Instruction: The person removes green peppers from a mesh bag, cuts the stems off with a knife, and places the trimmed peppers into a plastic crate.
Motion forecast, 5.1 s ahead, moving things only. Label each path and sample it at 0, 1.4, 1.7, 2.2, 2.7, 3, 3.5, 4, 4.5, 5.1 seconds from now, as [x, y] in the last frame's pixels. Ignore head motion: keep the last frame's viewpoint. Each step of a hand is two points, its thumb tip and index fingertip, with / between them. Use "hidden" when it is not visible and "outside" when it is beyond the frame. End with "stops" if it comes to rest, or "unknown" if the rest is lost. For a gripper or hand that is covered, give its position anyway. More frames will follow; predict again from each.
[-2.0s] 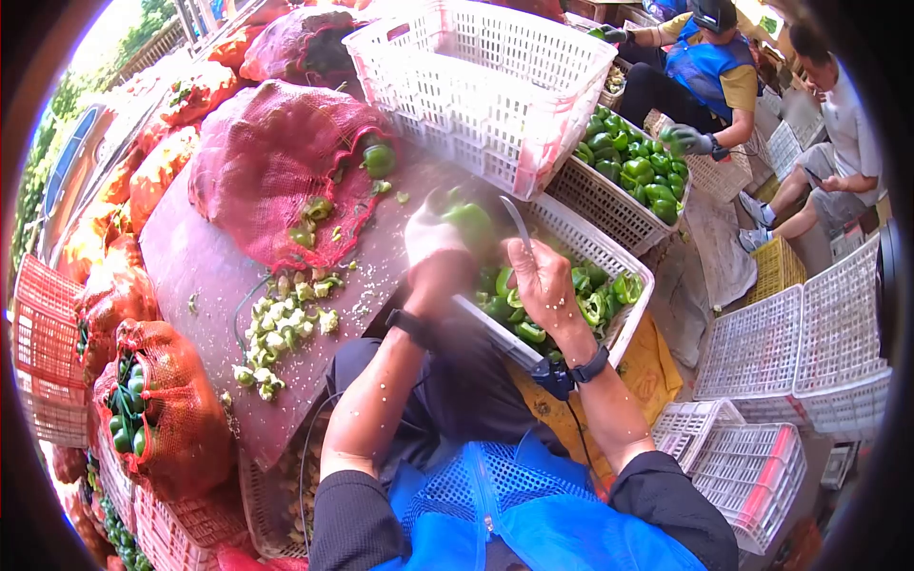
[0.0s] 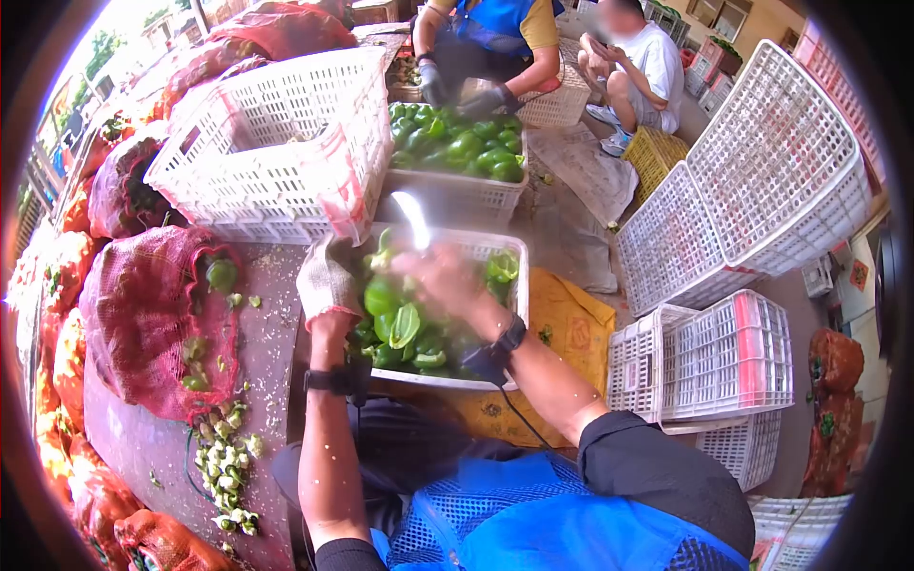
curved knife: [414, 224] [343, 281] [309, 271] [263, 357] [209, 273] [212, 277] [219, 285] [274, 314] [300, 281] [306, 286]
pale pepper core: hidden [320, 295] [289, 308] [199, 401] hidden hidden hidden hidden hidden hidden
green pepper: [220, 273] [220, 273] [220, 273] [220, 273] [220, 273] [216, 274] [224, 315] [258, 317] [274, 323] [282, 310]
left hand: [348, 249]/[348, 240] [279, 282]/[303, 273] [254, 300]/[276, 298] [186, 403]/[175, 393] [177, 490]/[179, 482] [173, 450]/[183, 444] [230, 340]/[206, 317] [217, 321]/[225, 305] [232, 316]/[245, 294] [285, 306]/[272, 297]
right hand: [395, 259]/[390, 249] [331, 312]/[324, 288] [299, 324]/[296, 311] [260, 365]/[262, 359] [230, 299]/[218, 273] [225, 286]/[206, 261] [232, 336]/[219, 300] [267, 333]/[288, 337] [297, 311]/[297, 305] [286, 323]/[283, 299]

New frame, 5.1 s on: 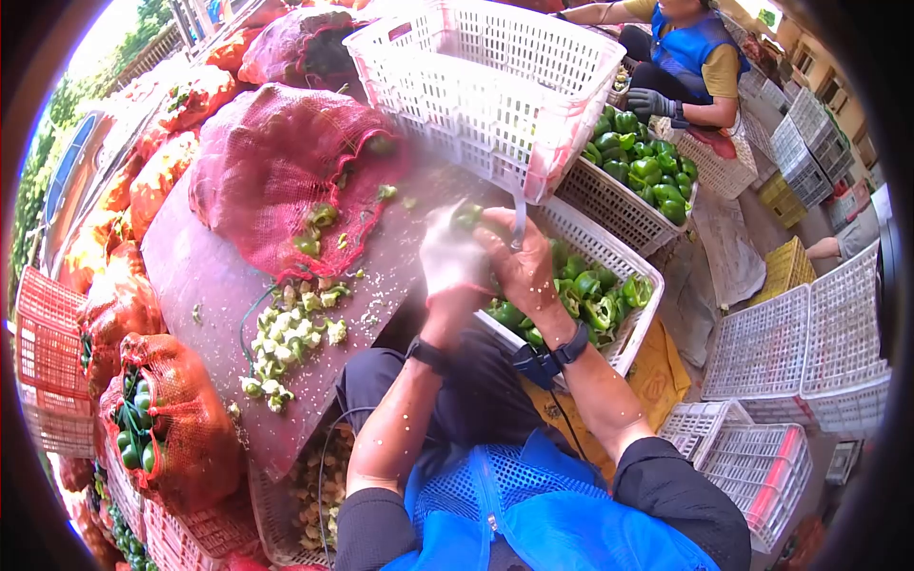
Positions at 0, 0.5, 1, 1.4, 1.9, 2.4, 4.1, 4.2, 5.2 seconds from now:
curved knife: [518, 214] [580, 207] [585, 205] [566, 224] [627, 214] [464, 207] [411, 213] [431, 210] hidden
green pepper: [471, 223] [496, 238] [529, 237] [539, 247] [542, 246] hidden hidden hidden hidden
large green pepper: hidden hidden hidden hidden hidden hidden [380, 234] [391, 238] [434, 225]
left hand: [478, 221]/[466, 206] [481, 217]/[487, 208] [534, 243]/[544, 225] [553, 261]/[552, 228] [547, 251]/[542, 241] [431, 232]/[432, 214] [368, 219]/[378, 205] [361, 212]/[384, 198] [404, 205]/[405, 191]
right hand: [482, 236]/[485, 214] [536, 230]/[529, 221] [573, 259]/[586, 217] [554, 255]/[551, 226] [586, 232]/[597, 227] [449, 247]/[443, 220] [383, 269]/[371, 208] [396, 279]/[389, 211] [470, 238]/[461, 232]

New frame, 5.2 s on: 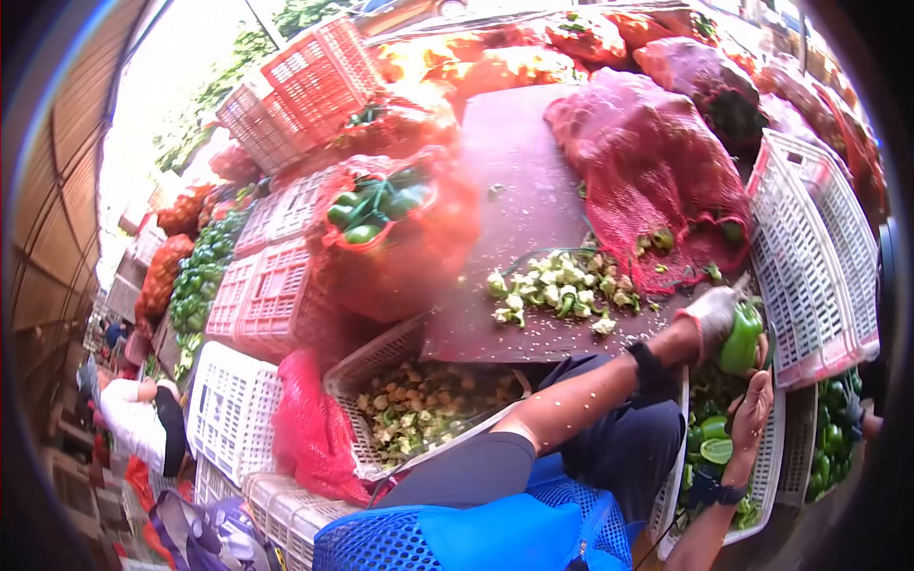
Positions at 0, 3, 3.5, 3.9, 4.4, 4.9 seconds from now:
curved knife: hidden [738, 331] [710, 266] [691, 232] [746, 290] [779, 361]
broken green pepper: [656, 243] [656, 243] [656, 243] [665, 249] [712, 293] [748, 349]
left hand: [739, 303]/[745, 294] [704, 321]/[711, 315] [556, 287]/[572, 275] [558, 300]/[567, 297] [690, 285]/[693, 264] [738, 349]/[743, 317]
right hand: [754, 371]/[746, 358] [713, 352]/[726, 321] [661, 247]/[672, 231] [681, 249]/[683, 241] [724, 306]/[722, 303] [748, 367]/[744, 364]

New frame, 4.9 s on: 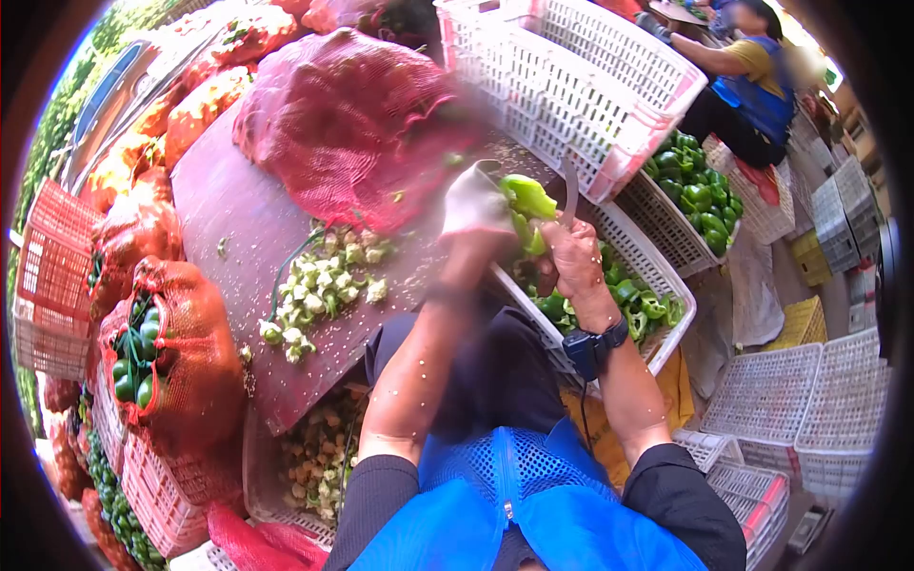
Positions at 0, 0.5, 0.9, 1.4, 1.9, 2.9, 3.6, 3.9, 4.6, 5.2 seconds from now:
curved knife: [570, 193] [636, 221] [666, 227] [631, 225] [650, 206] [431, 113] [464, 117] [519, 164] [530, 215] [554, 190]
broken green pepper: [526, 207] [610, 240] [631, 249] hidden hidden hidden hidden hidden hidden hidden
green pepper: [451, 112] [451, 112] [451, 112] [451, 112] hidden hidden [454, 140] [469, 182] [507, 194] [523, 200]
left hand: [517, 212]/[500, 181] [603, 248]/[598, 207] [617, 220]/[607, 205] [612, 251]/[612, 231] [595, 240]/[590, 225] [320, 315]/[307, 297] [344, 238]/[346, 218] [459, 173]/[461, 161] [496, 185]/[500, 171] [515, 196]/[520, 177]
right hand: [538, 223]/[532, 223] [618, 250]/[627, 213] [643, 247]/[647, 225] [627, 247]/[625, 227] [624, 231]/[629, 219] [440, 128]/[445, 107] [455, 146]/[461, 127] [493, 189]/[482, 169] [533, 227]/[538, 243] [534, 213]/[538, 182]

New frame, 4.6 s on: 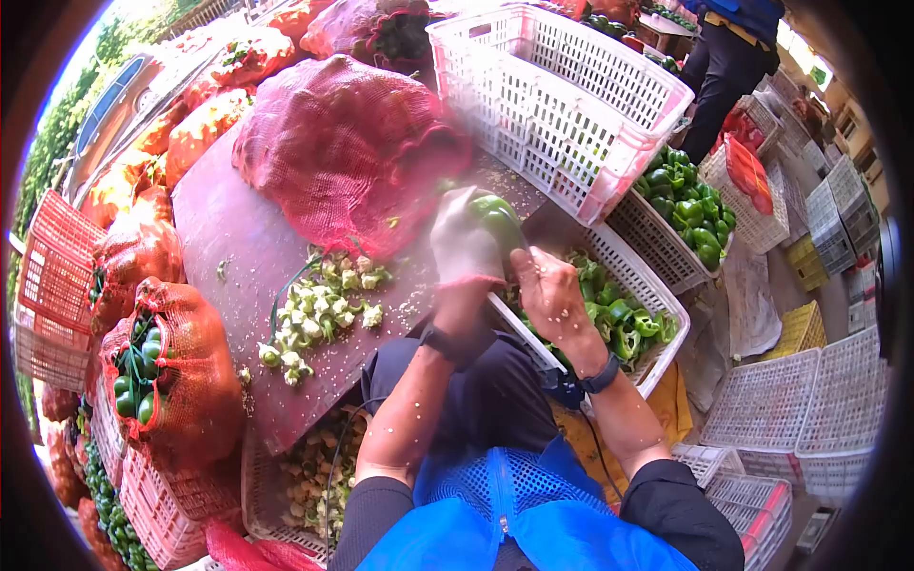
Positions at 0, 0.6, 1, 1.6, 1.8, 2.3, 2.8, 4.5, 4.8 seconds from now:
curved knife: [517, 243] [539, 218] [539, 225] [637, 252] [608, 245] [594, 247] [632, 227] hidden [575, 247]
green pepper: [494, 223] [512, 229] [512, 243] [510, 249] [537, 272] [573, 273] hidden hidden hidden
left hand: [484, 214]/[488, 200] [502, 224]/[508, 205] [504, 238]/[508, 221] [502, 212]/[520, 225] [540, 260]/[538, 248] [568, 282]/[562, 256] [560, 279]/[560, 254] [286, 298]/[284, 292] [284, 274]/[284, 273]
right hand: [519, 255]/[526, 269] [520, 241]/[525, 210] [515, 256]/[511, 222] [600, 275]/[603, 250] [590, 284]/[602, 250] [582, 264]/[578, 246] [602, 247]/[605, 237] [536, 250]/[542, 236] [556, 266]/[555, 270]

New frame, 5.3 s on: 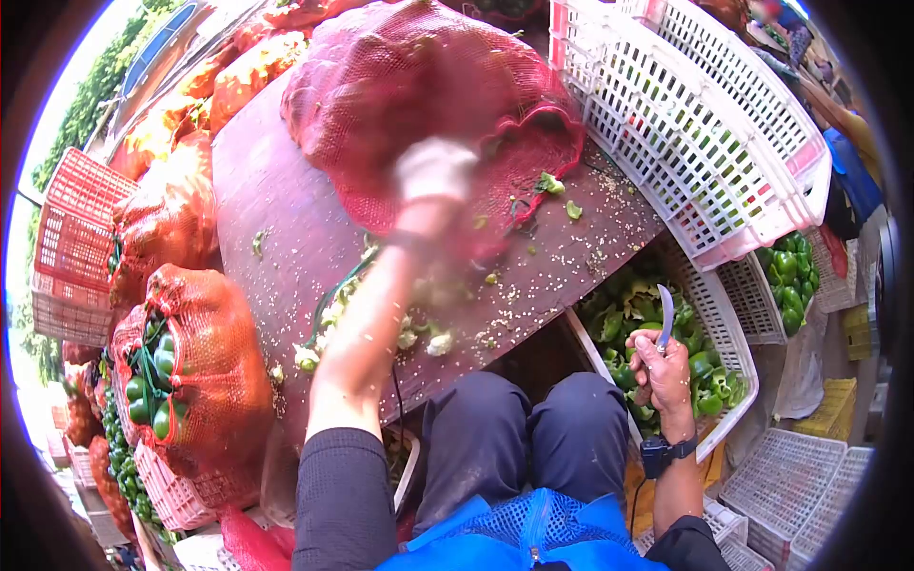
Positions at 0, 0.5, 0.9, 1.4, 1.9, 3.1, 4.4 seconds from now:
curved knife: [664, 318] [666, 316] [674, 330] [670, 340] [612, 237] [641, 427] [661, 399]
pink mesh bag: [428, 121] [430, 113] [425, 100] [435, 104] [436, 103] [467, 135] [467, 135]
round green pepper: hidden hidden hidden [537, 139] [581, 261] [616, 354] [602, 293]
left hand: [454, 159]/[451, 157] [452, 125]/[454, 120] [472, 101]/[464, 90] [496, 107]/[498, 95] [535, 171]/[541, 157] [642, 373]/[647, 354] [594, 278]/[603, 279]
right hand: [641, 337]/[633, 340] [644, 331]/[637, 334] [651, 346]/[644, 346] [648, 354]/[642, 355] [585, 290]/[615, 235] [671, 414]/[649, 410] [663, 414]/[656, 403]

